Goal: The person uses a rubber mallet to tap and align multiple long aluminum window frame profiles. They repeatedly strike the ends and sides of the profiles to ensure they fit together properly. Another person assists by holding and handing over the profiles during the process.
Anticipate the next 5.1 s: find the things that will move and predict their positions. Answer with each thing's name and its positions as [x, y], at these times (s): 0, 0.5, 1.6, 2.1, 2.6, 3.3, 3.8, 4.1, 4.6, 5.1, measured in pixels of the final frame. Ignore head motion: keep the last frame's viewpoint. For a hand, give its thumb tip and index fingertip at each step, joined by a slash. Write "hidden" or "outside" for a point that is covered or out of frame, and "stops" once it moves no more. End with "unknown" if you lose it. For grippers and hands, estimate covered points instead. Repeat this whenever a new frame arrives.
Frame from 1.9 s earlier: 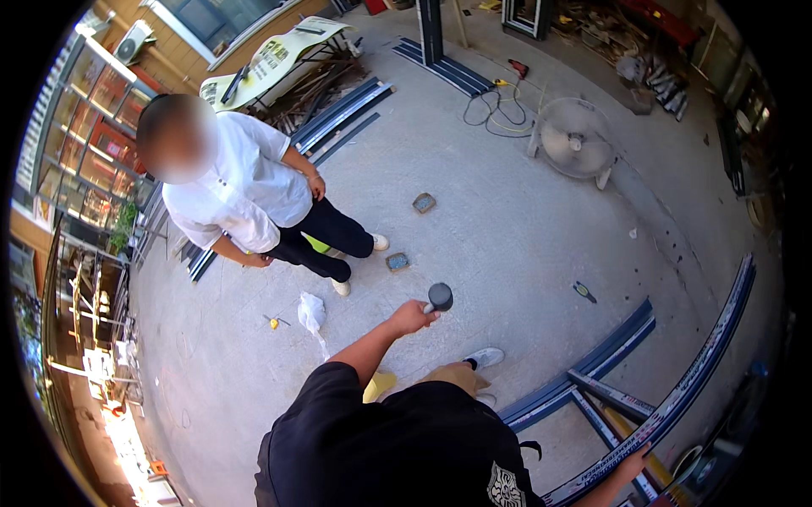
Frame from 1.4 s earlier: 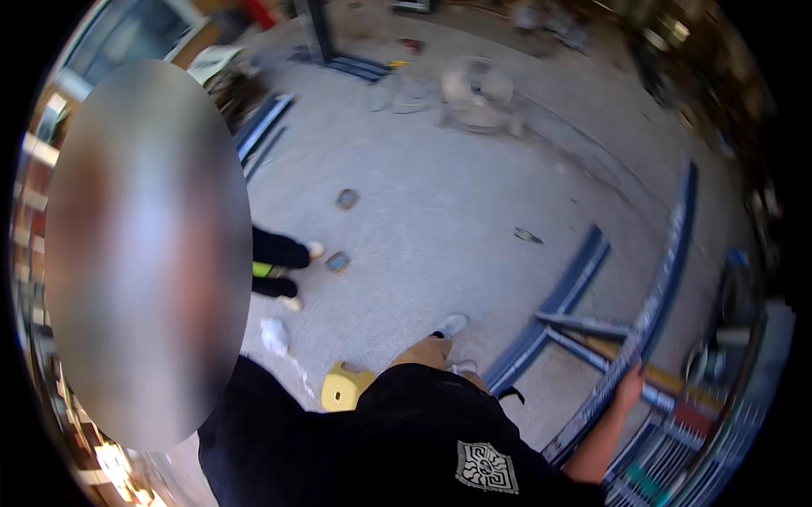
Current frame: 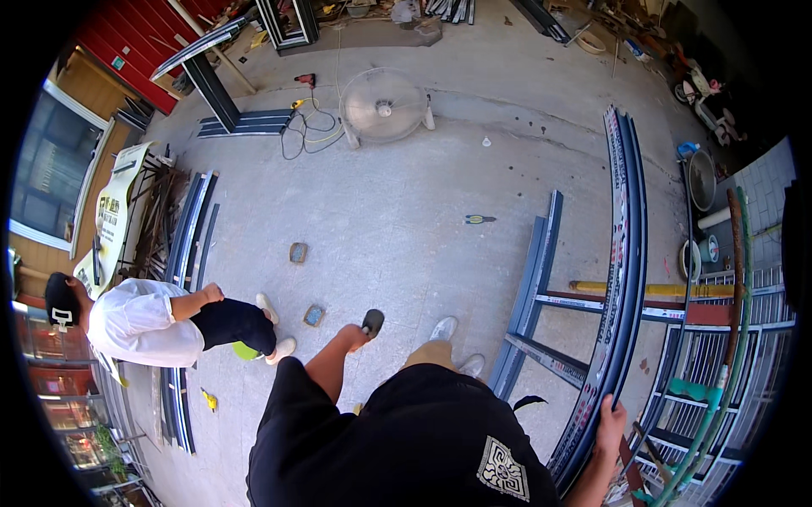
black rubber mallet: [369, 327] [397, 296] [412, 256] [471, 264] [475, 335] [476, 421] [443, 468] [391, 488] [393, 495] hidden
H-shaped aluminum frame with ribbed rail: [603, 378] [572, 419] [507, 405] [466, 464] outside outside outside outside outside outside
left hand: [372, 334]/[359, 342] [396, 305]/[383, 306] [397, 268]/[394, 264] [449, 274]/[447, 268] [473, 365]/[473, 358] [475, 427]/[474, 422] [438, 472]/[435, 469] [382, 492]/[379, 491] [391, 499]/[385, 497] [332, 501]/[326, 496]
right hand: [608, 393]/[599, 398] [576, 437]/[569, 441] [518, 447]/[539, 437] outside outside outside outside outside outside outside

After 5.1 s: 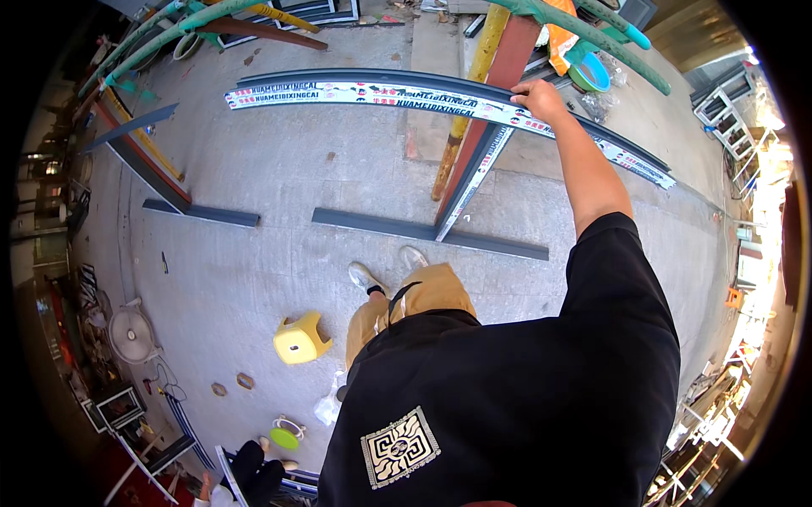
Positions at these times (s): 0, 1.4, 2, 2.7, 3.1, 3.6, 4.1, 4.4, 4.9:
black rubber mallet: hidden [211, 351] [140, 330] [206, 178] [169, 229] [129, 278] [116, 283] [114, 258] [100, 265]
H-shaped aluminum frame with ribbed rail: [480, 104] [349, 40] stops
long ribbed aluminum profile with printed film: [231, 478] [231, 478] [231, 478] [227, 458] [214, 443] [153, 410] [122, 354] [134, 333] [147, 280]
left hand: [346, 403]/[346, 407] [206, 346]/[214, 345] [149, 378]/[152, 376] [168, 464]/[183, 483] [156, 441]/[165, 458] [107, 425]/[119, 438] [81, 392]/[83, 386] [85, 378]/[85, 367] [104, 288]/[112, 272]
right hand: [513, 96]/[514, 88] [206, 322]/[195, 306] [143, 328]/[149, 323] [222, 194]/[223, 188] [178, 236]/[179, 234] [137, 283]/[139, 280] [121, 288]/[124, 286] [118, 263]/[121, 261] [101, 271]/[105, 265]

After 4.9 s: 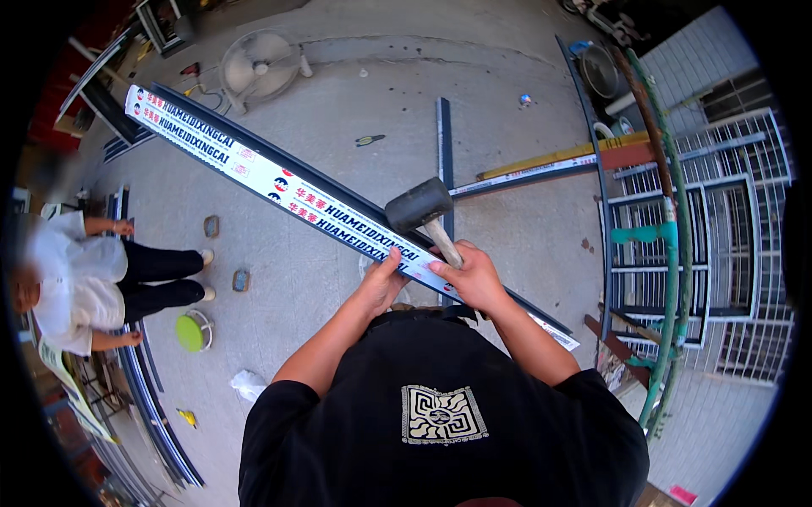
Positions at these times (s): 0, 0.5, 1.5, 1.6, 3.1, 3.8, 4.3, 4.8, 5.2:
black rubber mallet: [435, 232] [558, 218] [585, 215] [584, 216] [541, 236] [538, 247] [599, 358] [518, 320] [477, 334]
H-shaped aluminum frame with flat rail: [598, 158] [598, 158] [576, 194] [575, 195] [520, 223] [514, 227] [514, 216] stops
long ribbed aluminum profile with printed film: [368, 233] [379, 244] [370, 263] [370, 261] [395, 237] [464, 180] [548, 202] [421, 295] [407, 298]
left hand: [387, 245]/[411, 243] [365, 234]/[402, 236] [359, 240]/[398, 242] [360, 240]/[399, 241] [370, 229]/[423, 215] [435, 159]/[500, 163] [591, 181]/[582, 198] [480, 310]/[469, 313] [437, 308]/[425, 312]
right hand: [434, 263]/[436, 250] [541, 236]/[542, 242] [575, 222]/[580, 219] [573, 224]/[579, 219] [524, 248]/[528, 247] [520, 259]/[523, 260] [581, 325]/[583, 321] [507, 346]/[526, 314] [473, 360]/[485, 323]

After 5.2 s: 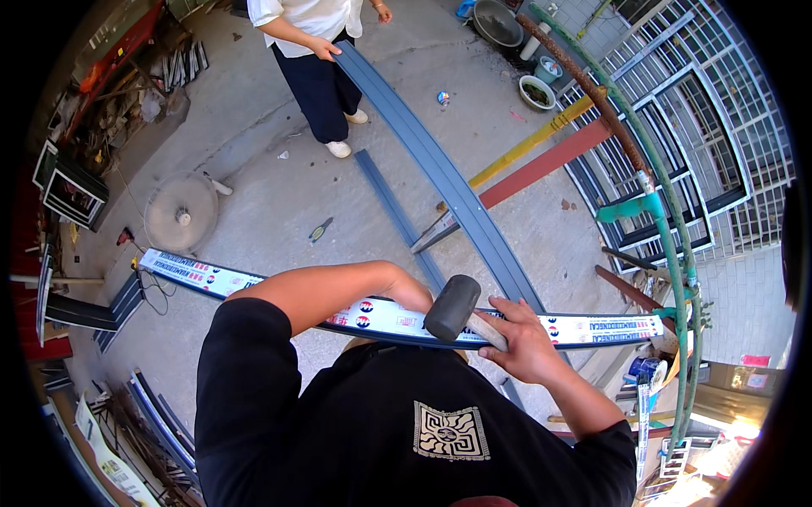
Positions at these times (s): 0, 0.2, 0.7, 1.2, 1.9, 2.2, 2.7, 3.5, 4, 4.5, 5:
black rubber mallet: [477, 324] [485, 326] [516, 326] [536, 294] [549, 246] [533, 232] [537, 227] [571, 213] [566, 221] [565, 232] [566, 233]
long ribbed aluminum profile with printed film: [412, 323] [417, 322] [436, 305] [460, 251] [489, 198] [468, 183] [462, 183] [520, 188] [516, 202] [514, 211] [514, 211]
left hand: [436, 319]/[429, 327] [449, 317]/[445, 323] [434, 316]/[447, 282] [499, 296]/[492, 274] [443, 189]/[407, 181] [446, 167]/[423, 170] [437, 168]/[431, 170] [418, 170]/[425, 173] [419, 170]/[427, 174] [420, 168]/[427, 173] [419, 176]/[434, 181]
right hand: [484, 350]/[480, 311] [496, 351]/[490, 314] [515, 354]/[522, 331] [519, 333]/[542, 303] [541, 275]/[544, 264] [527, 258]/[527, 247] [529, 255]/[536, 242] [562, 245]/[562, 227] [559, 250]/[559, 235] [558, 262]/[560, 244] [558, 263]/[558, 247]

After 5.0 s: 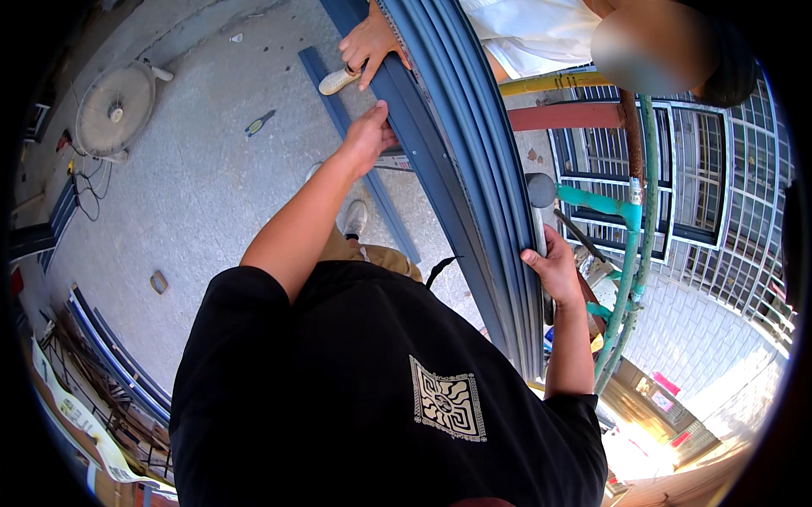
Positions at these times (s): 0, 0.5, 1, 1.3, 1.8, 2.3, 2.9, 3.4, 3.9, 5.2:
black rubber mallet: [539, 219] [538, 224] [528, 227] [525, 227] [527, 229] [522, 238] [484, 195] [471, 186] [472, 192] [477, 192]
H-shaped aluminum frame with flat rail: [417, 142] [417, 147] [412, 151] [411, 151] [408, 152] [401, 156] [390, 149] [383, 154] stops
long ribbed aluminum profile with printed film: [488, 171] [488, 175] [478, 179] [476, 177] [477, 178] [474, 185] [424, 137] [412, 126] stops
left hand: [384, 95]/[401, 103] [382, 107]/[399, 127] [375, 104]/[395, 117] [374, 106]/[393, 117] [366, 108]/[390, 119] [360, 109]/[386, 121] [371, 114]/[394, 126] [393, 120]/[396, 123] [398, 129]/[401, 123] [402, 125]/[398, 117]
right hand: [519, 252]/[524, 229] [518, 257]/[522, 232] [507, 259]/[512, 234] [505, 260]/[509, 234] [507, 261]/[512, 235] [502, 266]/[511, 245] [468, 223]/[473, 208] [457, 213]/[458, 197] [459, 221]/[458, 201] [460, 221]/[461, 200]

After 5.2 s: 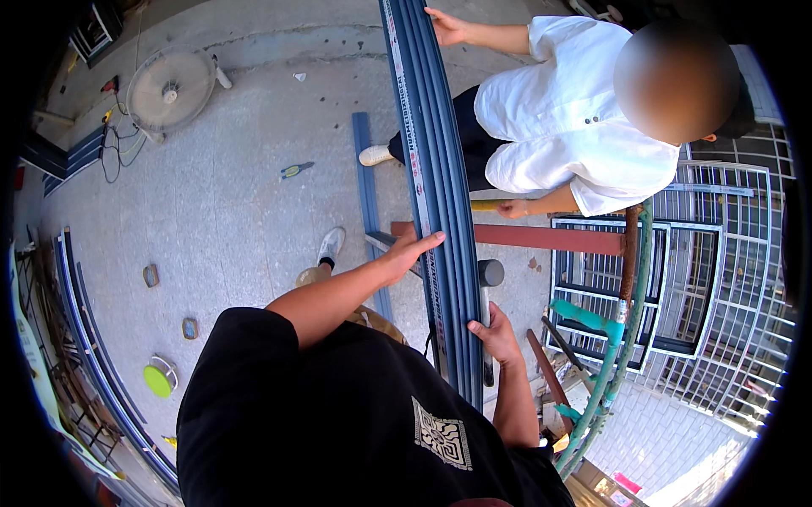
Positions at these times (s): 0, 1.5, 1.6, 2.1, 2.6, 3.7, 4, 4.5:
long ribbed aluminum profile with printed film: [448, 234] [444, 236] [444, 237] [444, 220] [440, 213] [448, 291] [451, 287] [452, 259]
left hand: [443, 231]/[436, 218] [438, 237]/[435, 224] [439, 239]/[439, 227] [437, 200]/[428, 194] [424, 154]/[423, 159] [375, 300]/[375, 286] [439, 261]/[421, 251] [448, 267]/[434, 252]
right hand: [467, 320]/[470, 303] [461, 321]/[466, 303] [461, 322]/[466, 304] [463, 322]/[467, 306] [463, 329]/[468, 309] [464, 319]/[468, 308] [465, 316]/[471, 304] [472, 304]/[479, 301]

